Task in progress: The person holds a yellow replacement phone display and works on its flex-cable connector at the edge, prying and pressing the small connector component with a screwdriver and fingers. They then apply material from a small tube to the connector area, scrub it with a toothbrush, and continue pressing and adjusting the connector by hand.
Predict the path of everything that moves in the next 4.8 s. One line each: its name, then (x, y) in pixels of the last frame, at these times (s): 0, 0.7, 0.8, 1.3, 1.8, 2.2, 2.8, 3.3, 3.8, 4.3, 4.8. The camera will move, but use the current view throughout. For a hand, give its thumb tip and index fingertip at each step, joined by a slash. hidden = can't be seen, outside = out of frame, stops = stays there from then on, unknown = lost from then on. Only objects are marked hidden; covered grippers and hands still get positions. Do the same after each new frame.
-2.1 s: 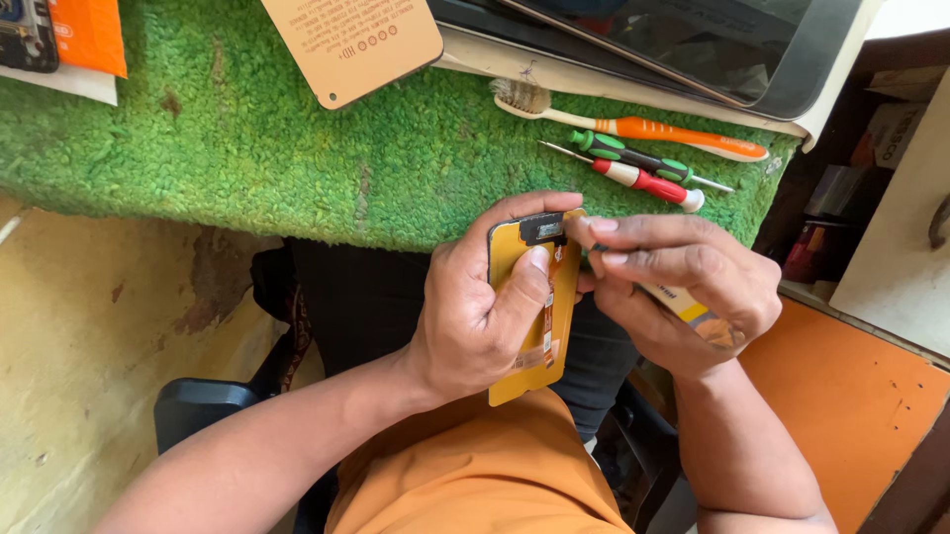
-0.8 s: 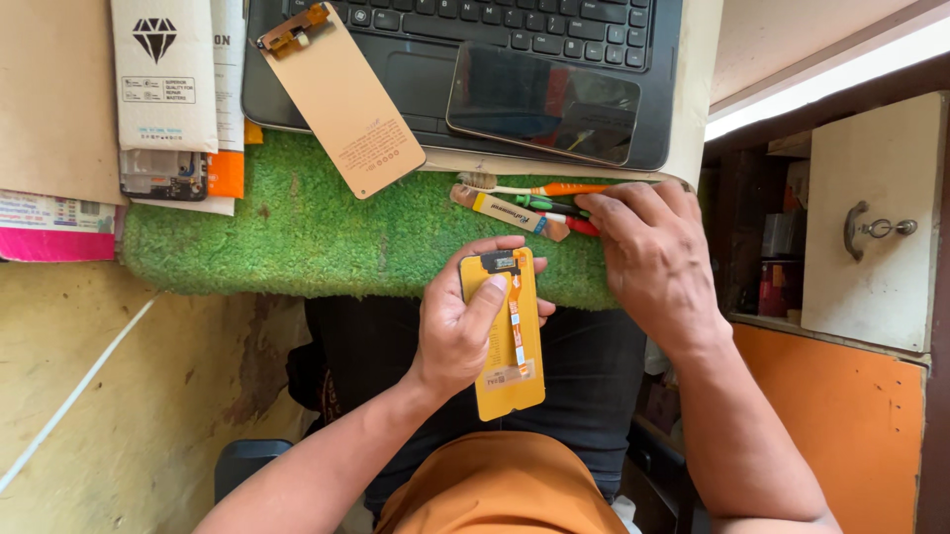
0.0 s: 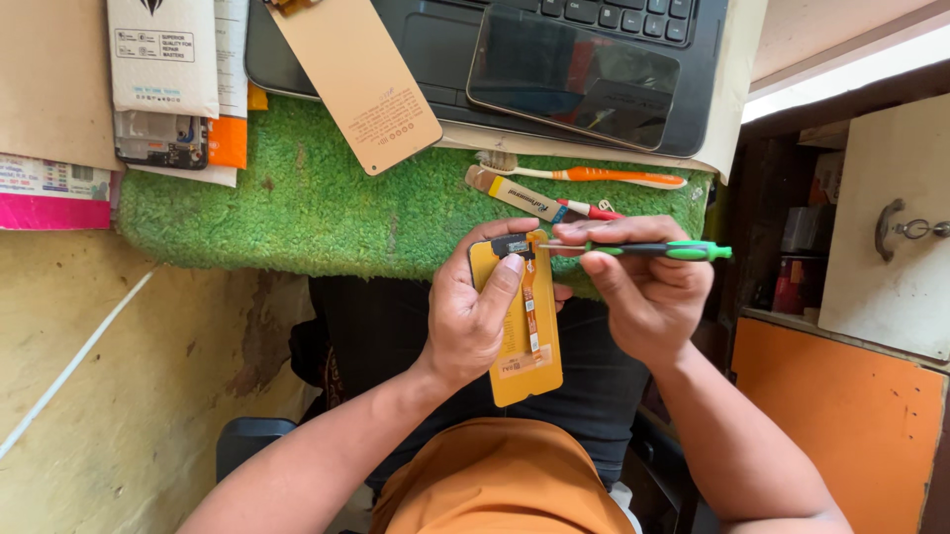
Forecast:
green and black screwdriver: (638, 249) (622, 255) (622, 253) (623, 253) (618, 256) (626, 254) (627, 241) (621, 242) (630, 238) (632, 236) (619, 242)
right hand: (594, 253)/(605, 226) (576, 260)/(589, 239) (578, 260)/(589, 241) (578, 262)/(590, 242) (572, 264)/(580, 245) (581, 260)/(591, 242) (586, 250)/(591, 237) (578, 255)/(583, 238) (589, 247)/(593, 231) (593, 247)/(599, 231) (575, 254)/(582, 236)

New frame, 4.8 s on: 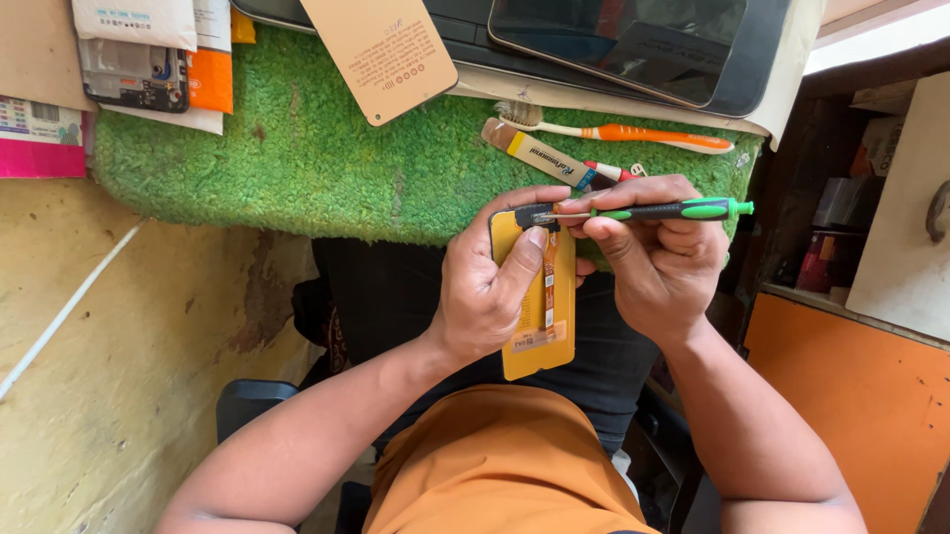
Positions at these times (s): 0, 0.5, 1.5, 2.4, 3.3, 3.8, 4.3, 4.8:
yellow phone display with flex cable: (534, 291) (534, 292) (534, 291) (532, 297) (531, 307) (527, 313) (534, 301) (534, 301)
green and black screwdriver: (649, 212) (650, 210) (658, 212) (654, 221) (663, 223) (666, 218) (677, 214) (684, 214)
left hand: (542, 231)/(562, 193) (543, 231)/(563, 194) (543, 227)/(565, 199) (536, 223)/(555, 206) (529, 237)/(546, 218) (545, 247)/(546, 228) (532, 226)/(551, 208) (534, 224)/(547, 209)
right hand: (598, 223)/(608, 204) (598, 222)/(607, 203) (614, 225)/(623, 206) (616, 241)/(620, 218) (632, 243)/(632, 223) (634, 240)/(634, 218) (650, 233)/(650, 209) (656, 232)/(654, 207)

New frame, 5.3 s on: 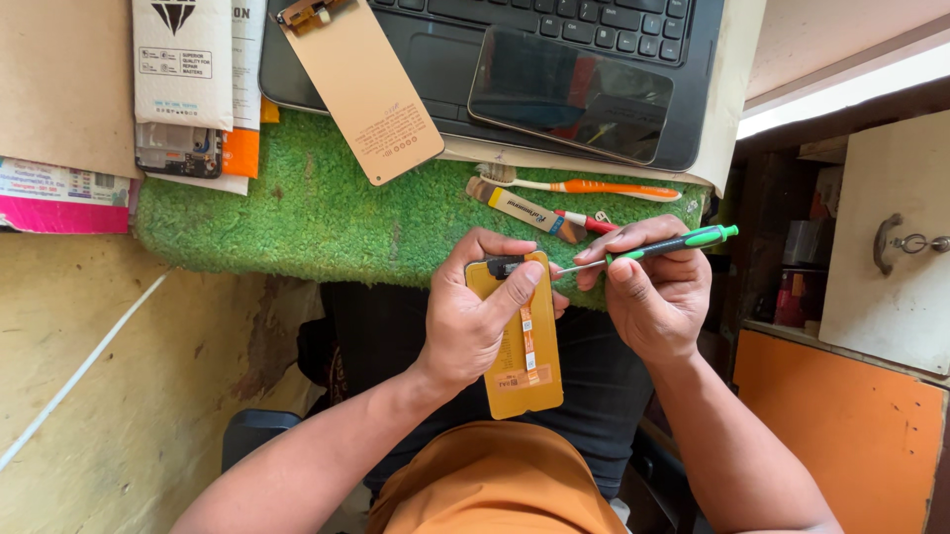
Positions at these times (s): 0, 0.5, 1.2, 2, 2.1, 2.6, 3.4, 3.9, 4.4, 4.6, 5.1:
green and black screwdriver: (647, 251) (616, 271) (636, 269) (636, 273) (637, 275) (636, 276) (632, 272) (628, 274) (625, 272) (625, 273) (619, 279)
left hand: (531, 270)/(528, 251) (484, 252)/(529, 246) (487, 251)/(527, 247) (532, 274)/(531, 250) (534, 276)/(535, 252) (531, 279)/(533, 259) (528, 277)/(531, 258) (529, 276)/(530, 259) stops
right hand: (624, 268)/(623, 246) (576, 278)/(584, 261) (595, 272)/(606, 261) (590, 277)/(606, 260) (585, 277)/(606, 260) (588, 276)/(605, 261) (585, 277)/(604, 260) (580, 279)/(596, 261) (576, 278)/(592, 263) (578, 278)/(593, 262) (576, 283)/(584, 262)

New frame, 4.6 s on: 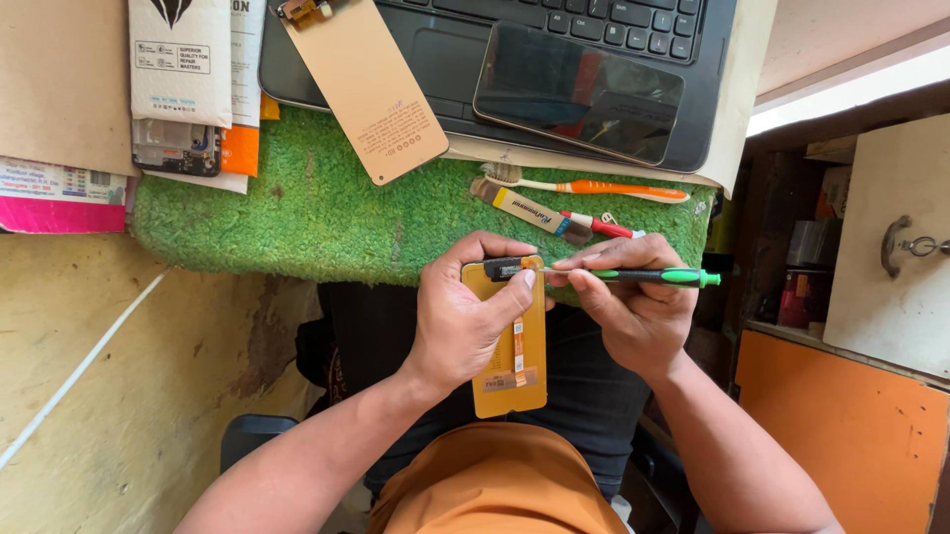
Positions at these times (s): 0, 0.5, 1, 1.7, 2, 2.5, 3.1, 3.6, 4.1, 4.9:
right hand: (582, 279)/(598, 263) (581, 284)/(589, 263) (589, 273)/(578, 240) (584, 279)/(573, 263) stops

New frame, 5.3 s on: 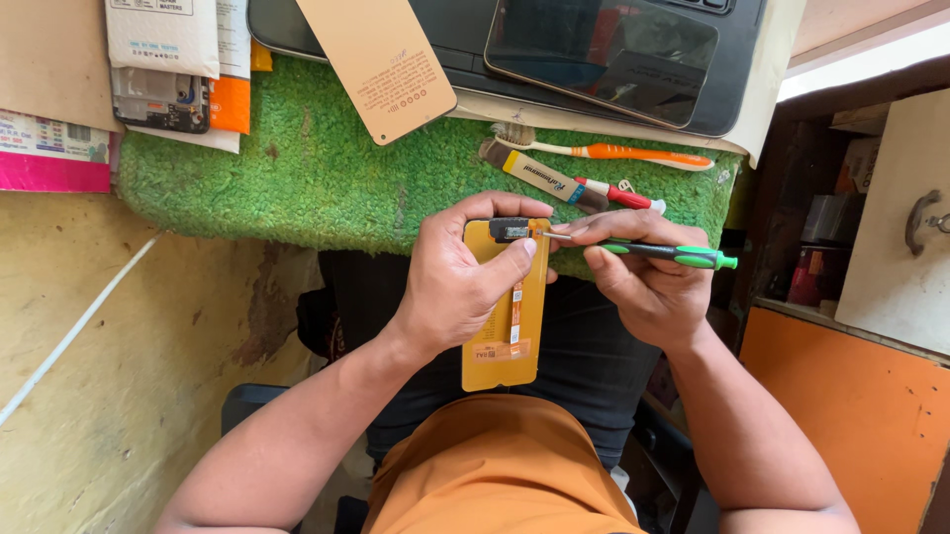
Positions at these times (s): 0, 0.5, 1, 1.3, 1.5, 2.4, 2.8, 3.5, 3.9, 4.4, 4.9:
green and black screwdriver: (640, 248) (643, 248) (645, 247) (641, 247) (637, 249) (641, 248) (638, 249) (635, 250) (636, 246) (637, 244) (671, 250)
left hand: (533, 242)/(546, 216) (532, 242)/(545, 215) (533, 243)/(546, 216) (531, 241)/(545, 215) (531, 241)/(545, 214) (531, 241)/(545, 214) (534, 241)/(548, 214) (531, 241)/(544, 215) (530, 240)/(545, 215) (530, 240)/(544, 215) (525, 237)/(536, 195)
right hand: (591, 249)/(581, 233) (595, 249)/(586, 233) (596, 249)/(586, 233) (595, 248)/(584, 231) (591, 250)/(581, 233) (593, 248)/(584, 234) (591, 248)/(582, 236) (592, 250)/(580, 236) (591, 245)/(582, 231) (590, 247)/(582, 233) (623, 240)/(617, 226)

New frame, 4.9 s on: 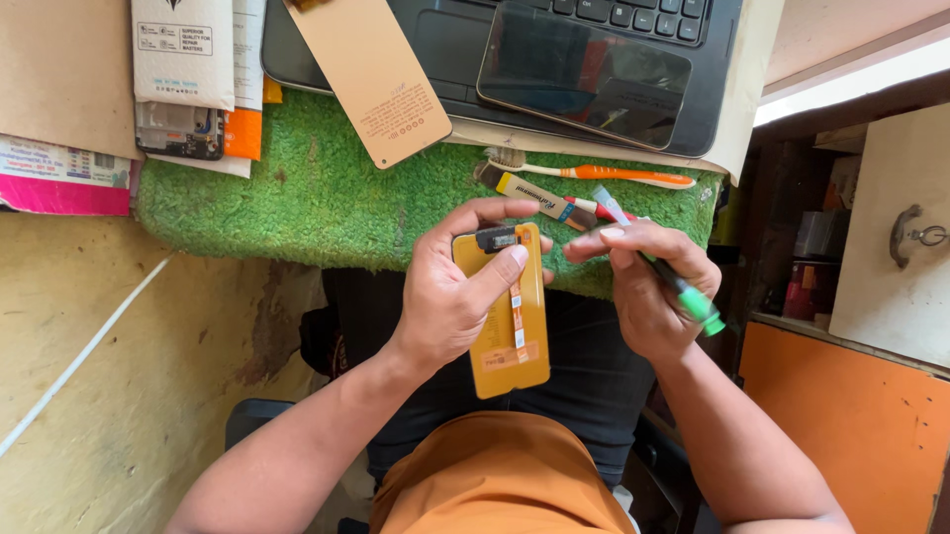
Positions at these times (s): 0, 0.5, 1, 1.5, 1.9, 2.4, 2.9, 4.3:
yellow phone display with flex cable: (503, 310) (528, 247) (597, 267) (573, 203) (496, 139) (485, 134) stops
green and black screwdriver: (659, 264) (671, 237) (740, 210) (788, 229) (570, 301) (557, 308) stops
left hand: (519, 253)/(529, 214) (498, 227)/(500, 181) (520, 260)/(552, 256) (514, 245)/(531, 240) (488, 214)/(492, 179) (482, 213)/(481, 173) (484, 220)/(477, 169) (486, 223)/(484, 180)
right hand: (613, 255)/(607, 242) (592, 261)/(644, 217) (653, 208)/(722, 185) (794, 253)/(756, 187) (537, 283)/(541, 253) (532, 279)/(519, 256) stops

